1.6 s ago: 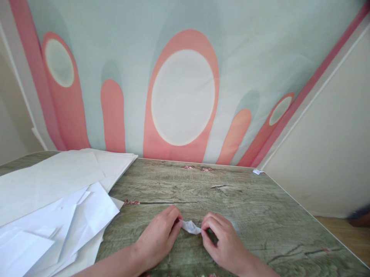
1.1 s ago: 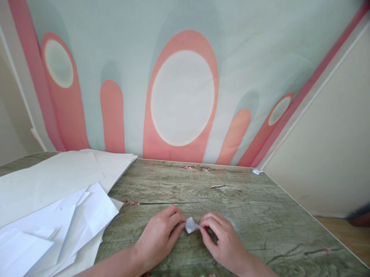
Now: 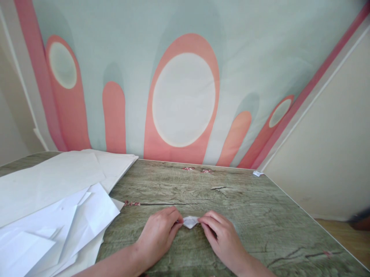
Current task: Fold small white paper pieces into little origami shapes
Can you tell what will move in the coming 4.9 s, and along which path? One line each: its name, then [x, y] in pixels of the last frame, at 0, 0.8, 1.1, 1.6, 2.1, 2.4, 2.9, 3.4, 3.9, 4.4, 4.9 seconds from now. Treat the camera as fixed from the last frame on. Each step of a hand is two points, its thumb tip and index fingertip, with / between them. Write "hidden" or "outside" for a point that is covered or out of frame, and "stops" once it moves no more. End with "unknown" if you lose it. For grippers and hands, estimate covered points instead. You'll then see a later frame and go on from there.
small white origami boat: [190, 222] [190, 223] [191, 223] [190, 224] [216, 193] [252, 182] [265, 179] stops
left hand: [179, 223]/[182, 228] [179, 223]/[184, 218] [179, 222]/[182, 219] [179, 221]/[182, 220] [178, 221]/[182, 216] [178, 220]/[182, 219] [179, 220]/[182, 221] stops
right hand: [205, 224]/[198, 224] [204, 227]/[197, 224] [206, 227]/[201, 227] [204, 227]/[199, 229] [225, 199]/[222, 199] [255, 186]/[257, 184] [267, 182]/[270, 180] [265, 183]/[268, 181] [267, 184]/[269, 183] [266, 180]/[270, 178] [268, 175]/[272, 173]

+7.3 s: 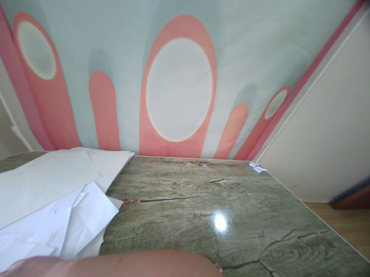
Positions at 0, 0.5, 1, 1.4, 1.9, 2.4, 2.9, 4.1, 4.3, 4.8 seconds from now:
small white paper sheet: hidden [92, 239] [193, 233] [188, 242] [191, 238] [188, 251] [189, 244] [197, 225] [198, 225] [189, 240]

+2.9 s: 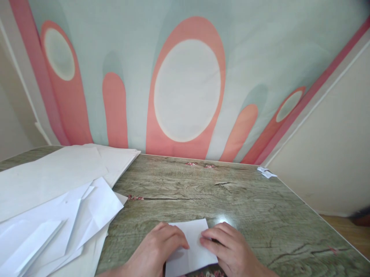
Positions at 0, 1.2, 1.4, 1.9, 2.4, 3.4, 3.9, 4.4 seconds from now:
small white paper sheet: [190, 246] [199, 227] [201, 227] [190, 241] [192, 240] [193, 235] stops
left hand: [189, 272]/[190, 250] [178, 229]/[180, 232] [175, 233]/[177, 211] [174, 259]/[193, 260] [186, 251]/[190, 259] [188, 269]/[201, 245] [180, 266]/[200, 246] [187, 276]/[199, 239]
right hand: [214, 243]/[200, 242] [210, 241]/[208, 238] [219, 236]/[213, 238] [205, 255]/[202, 262] [208, 245]/[206, 256] [200, 227]/[202, 231] [204, 230]/[200, 230] [206, 227]/[200, 230]

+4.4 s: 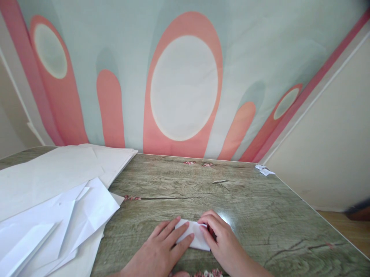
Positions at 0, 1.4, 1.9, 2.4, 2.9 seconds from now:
left hand: [184, 276]/[197, 238] [179, 248]/[192, 232] [178, 245]/[190, 232] [177, 246]/[190, 234] [172, 252]/[188, 242]
right hand: [204, 227]/[198, 229] [207, 229]/[199, 233] [210, 232]/[199, 234] [204, 251]/[197, 239] [203, 248]/[195, 242]

